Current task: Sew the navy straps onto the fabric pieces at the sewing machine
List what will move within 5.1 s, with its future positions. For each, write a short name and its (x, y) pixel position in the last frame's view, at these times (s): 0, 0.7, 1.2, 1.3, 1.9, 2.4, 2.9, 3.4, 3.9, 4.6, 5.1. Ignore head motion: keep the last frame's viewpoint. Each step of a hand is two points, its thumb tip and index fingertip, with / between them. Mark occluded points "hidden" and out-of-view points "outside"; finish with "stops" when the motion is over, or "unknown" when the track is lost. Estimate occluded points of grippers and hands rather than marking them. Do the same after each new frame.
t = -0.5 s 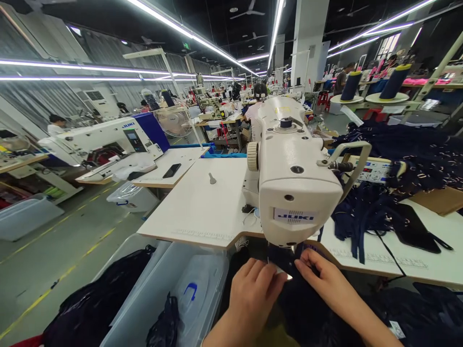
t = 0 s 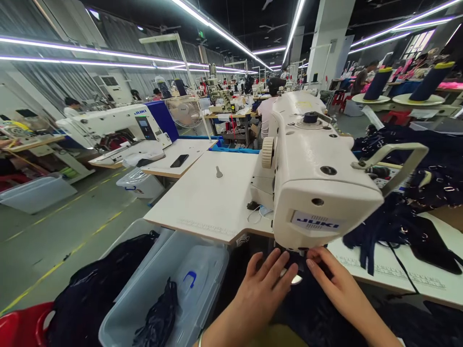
navy patterned fabric piece: (305, 299) (305, 301) (307, 302) (307, 302) (303, 301) (305, 301) (304, 291) (305, 301) (300, 295) (298, 288) (302, 286)
left hand: (288, 284)/(296, 269) (288, 282)/(292, 264) (289, 281)/(291, 264) (289, 281)/(291, 264) (289, 282)/(285, 262) (291, 282)/(290, 263) (235, 257)/(244, 257) (285, 291)/(299, 274) (282, 288)/(291, 263) (270, 273)/(288, 259) (279, 277)/(291, 260)
right hand: (310, 262)/(305, 256) (302, 255)/(298, 259) (301, 256)/(299, 262) (302, 255)/(299, 263) (300, 254)/(293, 252) (305, 266)/(301, 267) (325, 277)/(317, 276) (301, 256)/(299, 253) (301, 249)/(301, 252) (320, 238)/(315, 243) (359, 242)/(360, 245)

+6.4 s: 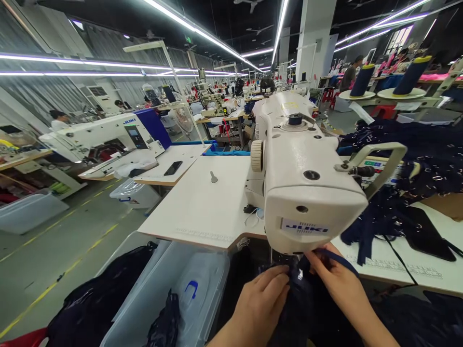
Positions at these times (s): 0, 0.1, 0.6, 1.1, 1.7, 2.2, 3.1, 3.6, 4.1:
navy patterned fabric piece: (300, 299) (302, 299) (305, 300) (306, 301) (307, 299) (313, 291) stops
navy strap with metal slider: (334, 257) (333, 259) (329, 258) (328, 257) (326, 253) hidden hidden hidden hidden
left hand: (287, 287)/(294, 281) (288, 291)/(297, 281) (288, 298)/(300, 282) (291, 293)/(302, 278) (294, 294)/(302, 277) (300, 290)/(300, 269) (303, 285)/(299, 264) (304, 286)/(297, 264) (305, 290)/(296, 265)
right hand: (306, 249)/(308, 254) (304, 252)/(305, 254) (301, 253)/(303, 256) (299, 253)/(302, 260) (298, 249)/(303, 268) (299, 241)/(293, 238) (292, 236)/(289, 237) (294, 236)/(289, 237) unknown

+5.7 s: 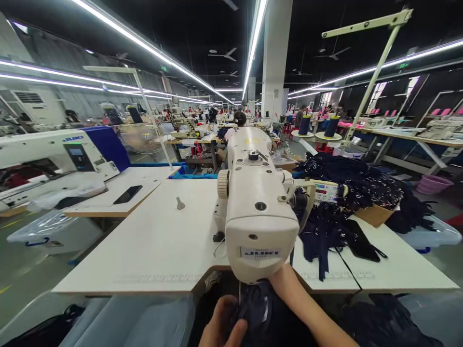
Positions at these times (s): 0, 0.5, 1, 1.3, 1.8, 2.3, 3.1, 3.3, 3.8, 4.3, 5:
navy patterned fabric piece: (259, 310) (259, 326) (259, 346) outside outside outside outside outside outside outside (276, 345)
navy strap with metal slider: hidden (294, 261) (393, 275) (283, 303) (269, 328) (277, 325) (288, 316) (285, 315) (309, 336) (288, 305) (273, 290)
right hand: (259, 260)/(251, 254) (279, 256)/(273, 259) (390, 262)/(385, 273) (289, 314)/(282, 313) (274, 343)/outside (282, 328)/(278, 338) (304, 327)/(296, 328) outside/(280, 331) outside (279, 328)/(276, 328) (264, 290)/(264, 275)

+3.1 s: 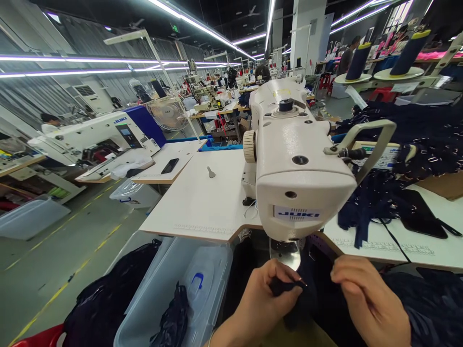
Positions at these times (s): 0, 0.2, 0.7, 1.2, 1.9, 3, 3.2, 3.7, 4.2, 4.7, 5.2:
navy patterned fabric piece: (304, 301) (302, 302) (306, 307) (308, 307) (304, 288) (310, 288) (310, 287) (311, 294) (305, 301) (305, 305) (302, 296)
navy strap with metal slider: (318, 270) (315, 269) (341, 289) (318, 261) (302, 247) hidden hidden (303, 247) (322, 265) (331, 284) (305, 250)
left hand: (300, 291)/(287, 288) (305, 293)/(292, 292) (304, 289)/(302, 296) (304, 290)/(299, 291) (292, 281)/(300, 267) (294, 273)/(292, 250) (293, 270)/(292, 249) (300, 282)/(302, 273) (297, 273)/(297, 271) (298, 276)/(300, 278) (286, 277)/(285, 263)
right hand: (337, 282)/(327, 281) (313, 300)/(309, 279) (315, 292)/(321, 299) (308, 277)/(304, 276) (292, 246)/(292, 234) (294, 230)/(288, 223) (293, 229)/(287, 223) (301, 256)/(308, 266) (309, 275)/(307, 279) (307, 284)/(312, 291) (297, 258)/(297, 259)

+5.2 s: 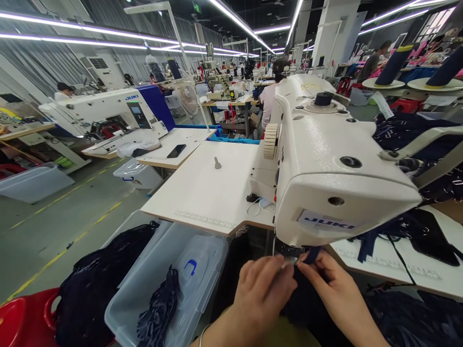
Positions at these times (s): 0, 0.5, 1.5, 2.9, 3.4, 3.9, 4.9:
navy patterned fabric piece: (305, 304) (297, 290) (311, 293) (307, 280) (299, 278) (279, 285) (307, 292)
left hand: (291, 282)/(292, 268) (283, 273)/(291, 262) (298, 284)/(300, 264) (298, 273)/(293, 251) (300, 273)/(298, 252) (252, 280)/(258, 287) (293, 301)/(290, 301)
right hand: (302, 263)/(301, 264) (297, 255)/(301, 257) (303, 240)/(297, 238) (298, 232)/(292, 230) (290, 247)/(289, 244) (289, 279)/(286, 277) (310, 266)/(312, 279)

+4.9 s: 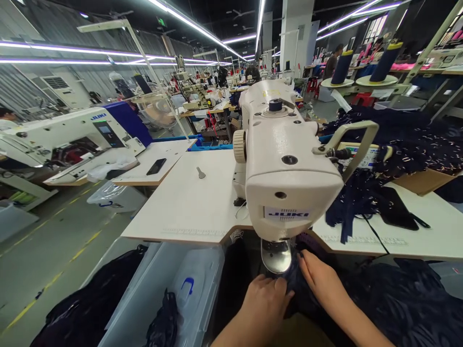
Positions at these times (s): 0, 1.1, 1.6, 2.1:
navy patterned fabric piece: (298, 284) (285, 284) (291, 281) (294, 280)
left hand: (287, 296)/(285, 297) (274, 271)/(287, 259) (273, 267)/(281, 251) (274, 263)/(280, 246)
right hand: (297, 258)/(302, 271) (283, 247)/(287, 248) (286, 235)/(288, 241) (287, 233)/(286, 240)

